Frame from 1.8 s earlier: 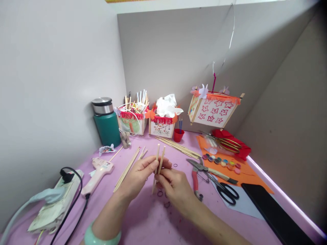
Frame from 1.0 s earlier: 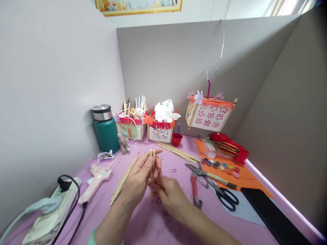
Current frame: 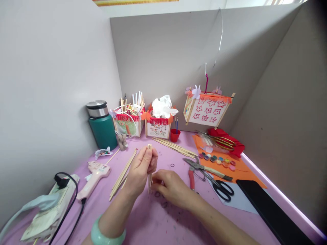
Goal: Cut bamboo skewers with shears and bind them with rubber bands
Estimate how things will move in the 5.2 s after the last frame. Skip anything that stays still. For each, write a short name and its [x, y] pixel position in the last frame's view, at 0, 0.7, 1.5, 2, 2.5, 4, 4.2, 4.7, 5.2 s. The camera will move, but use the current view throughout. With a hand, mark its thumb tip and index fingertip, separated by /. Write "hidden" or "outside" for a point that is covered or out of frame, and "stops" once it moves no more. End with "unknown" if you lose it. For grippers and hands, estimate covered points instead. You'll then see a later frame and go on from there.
left hand: [152, 149]/[157, 158] [150, 153]/[157, 155] [148, 152]/[156, 148] [152, 154]/[158, 151] [151, 152]/[158, 151] [152, 153]/[161, 150] [151, 153]/[159, 149] [151, 153]/[158, 149] [151, 152]/[156, 147]

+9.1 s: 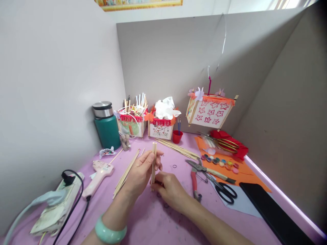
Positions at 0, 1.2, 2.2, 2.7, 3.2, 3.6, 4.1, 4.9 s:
pair of bamboo skewers: [154, 167] [157, 163] [149, 165] [153, 166] [153, 167] [152, 168] [167, 156] [154, 169]
left hand: [155, 154]/[162, 154] [133, 163]/[134, 162] [152, 153]/[154, 154] [157, 157]/[161, 158] [154, 155]/[162, 154] [153, 153]/[161, 148] [148, 149]/[155, 143] [151, 154]/[160, 149]
right hand: [154, 186]/[153, 189] [154, 181]/[155, 188] [153, 178]/[148, 184] [152, 181]/[152, 190] [153, 183]/[150, 190] [153, 183]/[152, 191] [166, 167]/[163, 153] [157, 172]/[156, 181]

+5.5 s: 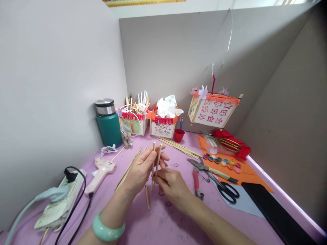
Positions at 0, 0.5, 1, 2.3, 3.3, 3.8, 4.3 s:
pair of bamboo skewers: [155, 167] [154, 166] [154, 167] [147, 165] [160, 167] [154, 170] [152, 170]
small dark rubber band: [176, 165] [176, 165] [176, 165] hidden [169, 145] [163, 151] [163, 151]
left hand: [156, 152]/[164, 148] [155, 152]/[164, 153] [155, 150]/[164, 148] [145, 142]/[148, 145] [165, 147]/[168, 156] [164, 149]/[162, 156] unknown
right hand: [155, 177]/[155, 186] [154, 179]/[155, 186] [155, 178]/[155, 185] [179, 164]/[177, 166] [173, 146]/[172, 148] [166, 151]/[165, 154] [169, 147]/[168, 151]

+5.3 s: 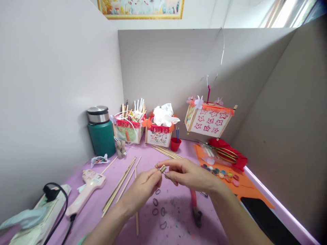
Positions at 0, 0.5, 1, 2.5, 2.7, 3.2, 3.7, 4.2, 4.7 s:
pair of bamboo skewers: [143, 189] [142, 187] [138, 192] [136, 190] [137, 188] [132, 186] [138, 186] [136, 188] [138, 189]
small dark rubber band: [163, 171] [158, 163] [153, 160] [166, 171] [156, 164] [163, 171] [156, 162] [151, 162] [164, 172]
left hand: [162, 171]/[158, 186] [157, 163]/[159, 164] [151, 160]/[154, 162] [161, 172]/[157, 188] [154, 164]/[157, 176] [158, 175]/[162, 177] [154, 164]/[155, 155] [152, 162]/[153, 156] [162, 174]/[165, 175]
right hand: [167, 174]/[156, 168] [163, 166]/[160, 171] [159, 160]/[159, 161] [161, 163]/[165, 168] [159, 163]/[164, 168] [163, 167]/[164, 170] [162, 162]/[164, 165] [155, 170]/[155, 174] [164, 168]/[168, 169]

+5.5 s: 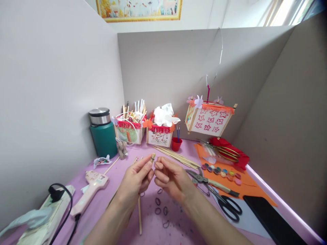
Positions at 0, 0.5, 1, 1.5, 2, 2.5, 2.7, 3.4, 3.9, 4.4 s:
pair of bamboo skewers: [139, 189] [134, 189] [143, 190] [142, 189] [142, 202] [148, 199] [148, 200] [148, 201] [150, 199] [150, 200]
small dark rubber band: [153, 160] [161, 172] [162, 172] [146, 156] [135, 161] [141, 161] [142, 160] [145, 159] stops
left hand: [153, 162]/[154, 155] [161, 174]/[164, 173] [161, 173]/[159, 180] [147, 160]/[149, 155] [137, 155]/[139, 146] [143, 157]/[149, 159] [143, 157]/[149, 153] [146, 160]/[150, 165] [149, 160]/[152, 156] [144, 157]/[152, 159]
right hand: [161, 160]/[160, 164] [162, 169]/[163, 171] [162, 170]/[164, 170] [142, 191]/[142, 189] [138, 207]/[140, 216] [144, 203]/[147, 213] [144, 205]/[147, 216] [142, 202]/[146, 218] [147, 200]/[146, 207] [146, 202]/[148, 212]

